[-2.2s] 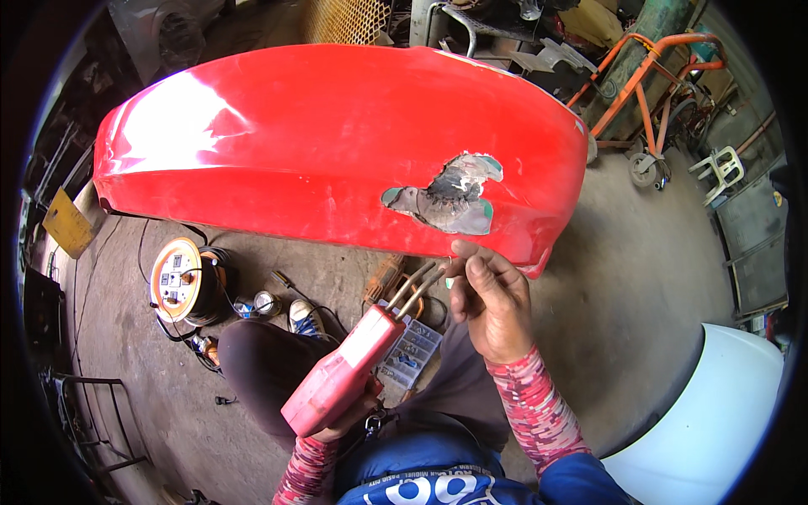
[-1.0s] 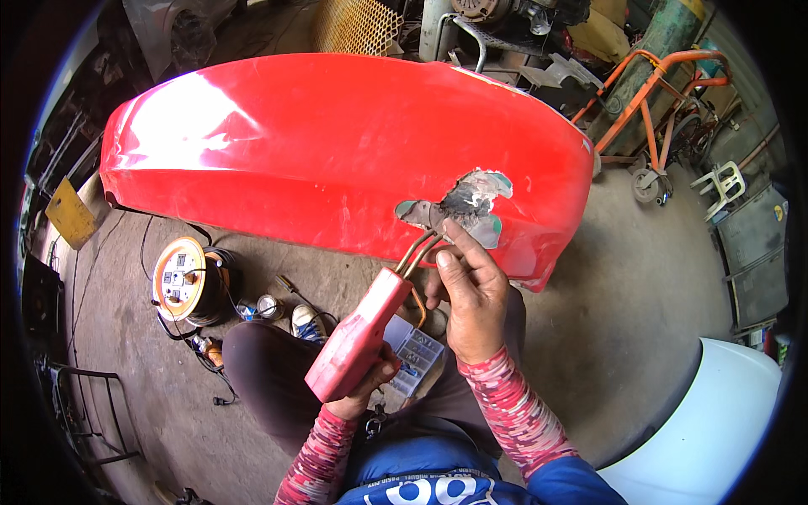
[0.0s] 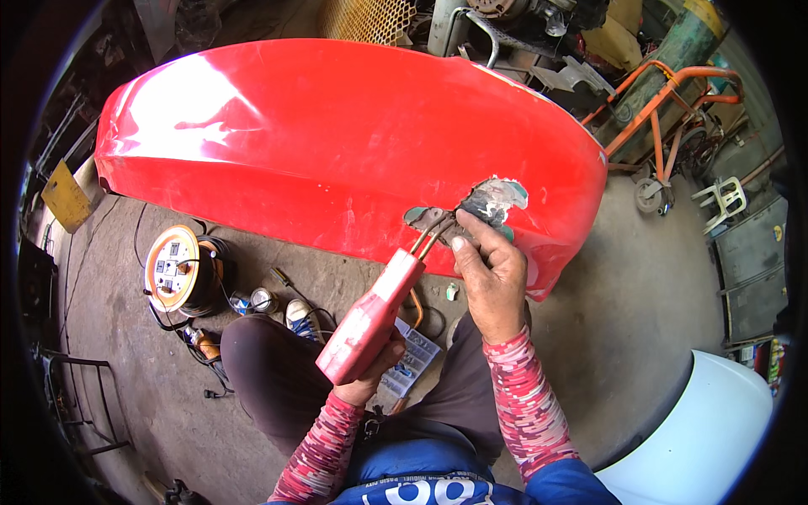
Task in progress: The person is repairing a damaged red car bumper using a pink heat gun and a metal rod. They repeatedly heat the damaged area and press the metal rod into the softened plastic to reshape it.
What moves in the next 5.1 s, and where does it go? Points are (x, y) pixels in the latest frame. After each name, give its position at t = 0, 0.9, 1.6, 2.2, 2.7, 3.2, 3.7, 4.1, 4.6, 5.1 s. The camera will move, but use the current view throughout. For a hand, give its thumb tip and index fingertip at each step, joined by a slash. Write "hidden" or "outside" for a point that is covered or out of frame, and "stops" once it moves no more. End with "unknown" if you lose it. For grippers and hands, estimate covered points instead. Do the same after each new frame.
left hand: (403, 349)/(395, 332) (390, 340)/(376, 306) (393, 341)/(379, 308) (392, 335)/(379, 301) (390, 334)/(377, 301) (388, 335)/(377, 304) (385, 337)/(374, 304) (389, 334)/(378, 299) (392, 331)/(384, 293) (399, 329)/(396, 288)
right hand: (458, 240)/(459, 219) (352, 326)/(370, 304) (353, 322)/(362, 306) stops

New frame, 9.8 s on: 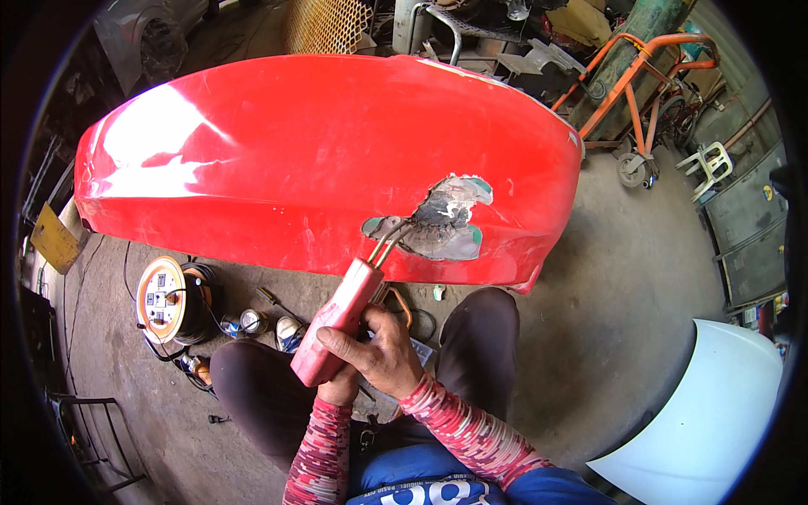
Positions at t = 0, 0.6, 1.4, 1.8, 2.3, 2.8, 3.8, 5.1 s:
pink heat gun: (338, 321) (338, 322) (340, 319) (342, 319) (341, 319) (340, 322) (181, 359) (183, 376)
left hand: (375, 340)/(355, 298) (369, 346)/(352, 313) (371, 344)/(361, 326) (375, 346)/(364, 328) (373, 346)/(361, 328) (373, 350)/(363, 332) (198, 378)/(203, 360) (207, 401)/(209, 383)
right hand: (323, 338)/(335, 320) (344, 333)/(346, 310) (395, 338)/(386, 323) (396, 336)/(385, 323) (396, 334)/(384, 323) (398, 332)/(384, 320) (440, 278)/(431, 279) (440, 246)/(439, 265)

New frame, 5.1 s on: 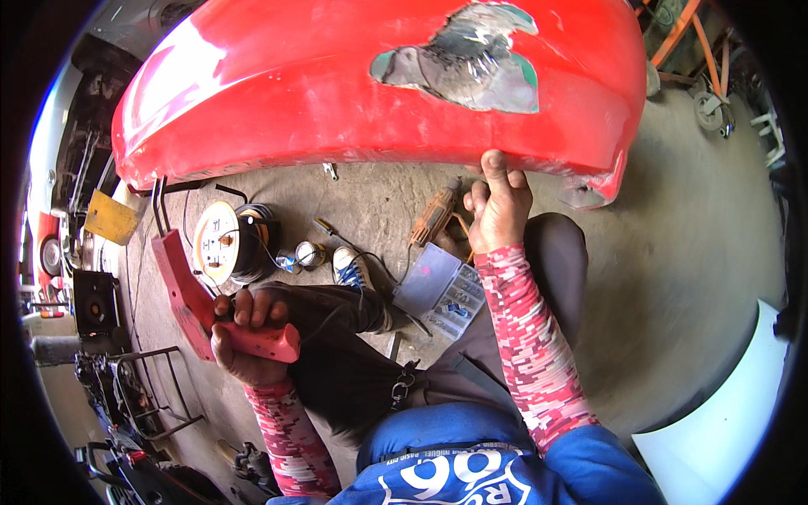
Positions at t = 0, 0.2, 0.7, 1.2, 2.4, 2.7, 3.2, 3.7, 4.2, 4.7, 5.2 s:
pink heat gun: (193, 307) (188, 319) (188, 320) (181, 318) (174, 357) (169, 350) (166, 340) (168, 344) (168, 341) (180, 335) (364, 337)
red car bumper: (353, 76) (359, 68) (372, 62) (377, 62) (358, 136) stops
left hand: (217, 332)/(222, 313) (213, 346)/(217, 326) (214, 348)/(219, 329) (202, 343)/(208, 326) (192, 380)/(192, 363) (188, 377)/(189, 363) (185, 370)/(190, 359) (193, 373)/(192, 359) (194, 368)/(194, 355) (198, 364)/(196, 342) (369, 376)/(354, 346)
right hand: (494, 148)/(496, 174) (488, 132)/(487, 149) (477, 140)/(480, 154) (477, 147)/(477, 160) (492, 291)/(493, 296) (490, 287)/(496, 295) (494, 292)/(499, 300) (491, 295)/(492, 293) (482, 290)/(485, 287) (464, 255)/(468, 256) (424, 330)/(430, 326)

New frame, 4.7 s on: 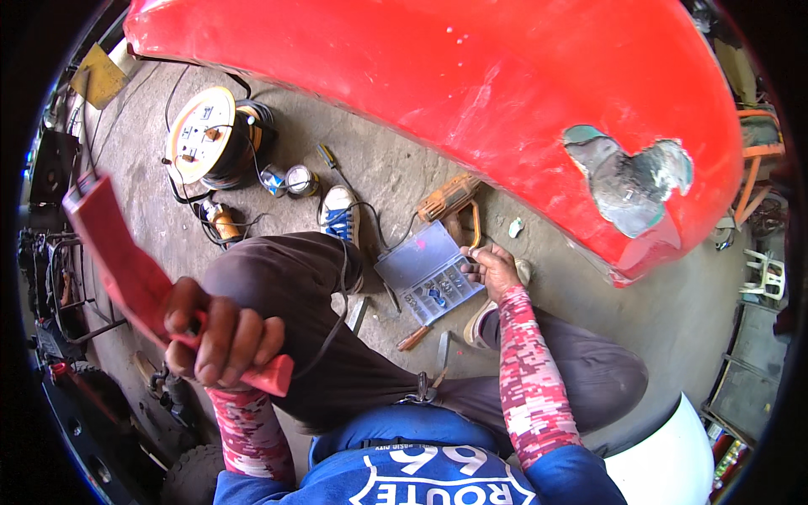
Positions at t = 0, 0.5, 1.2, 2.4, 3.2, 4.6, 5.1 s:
pink heat gun: (139, 280) (364, 337) (511, 422) (539, 408) stops
small metal wire staples: (470, 256) (495, 278) (596, 367) (471, 277) hidden (469, 283) (481, 281)
left hand: (172, 351)/(172, 320) (383, 379)/(378, 345) (513, 414)/(539, 401) (459, 304)/(452, 284) (447, 303)/(442, 285) (460, 309)/(456, 291) (474, 285)/(469, 285)
right hand: (474, 252)/(477, 254) (465, 350)/(469, 346) (608, 369)/(609, 357) (478, 289)/(487, 277) (453, 285)/(458, 282) (475, 286)/(475, 290) (490, 287)/(489, 284)

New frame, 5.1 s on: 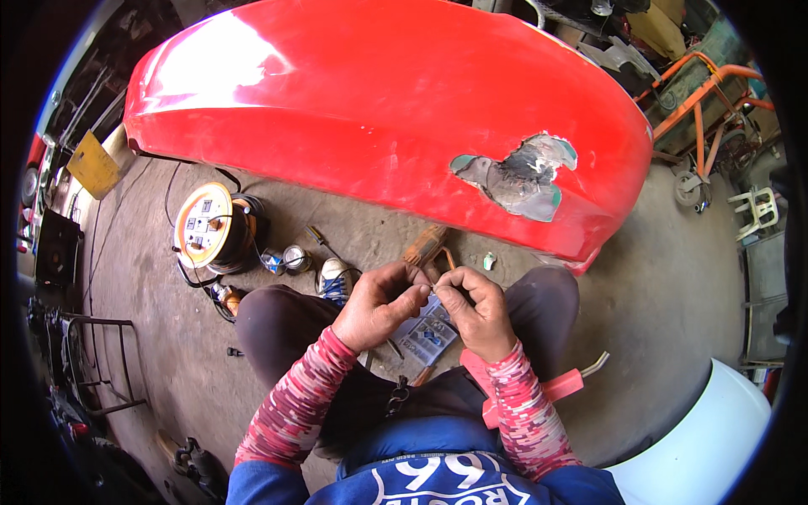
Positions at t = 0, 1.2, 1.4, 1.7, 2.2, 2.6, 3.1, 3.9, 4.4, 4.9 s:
left hand: (427, 291)/(426, 293) (428, 297)/(428, 303) (428, 297)/(427, 299) (425, 297)/(424, 298) (426, 290)/(427, 297) (428, 290)/(430, 293) (426, 303)/(425, 312) (425, 288)/(422, 302) (433, 299)/(424, 282) (432, 301)/(427, 285)

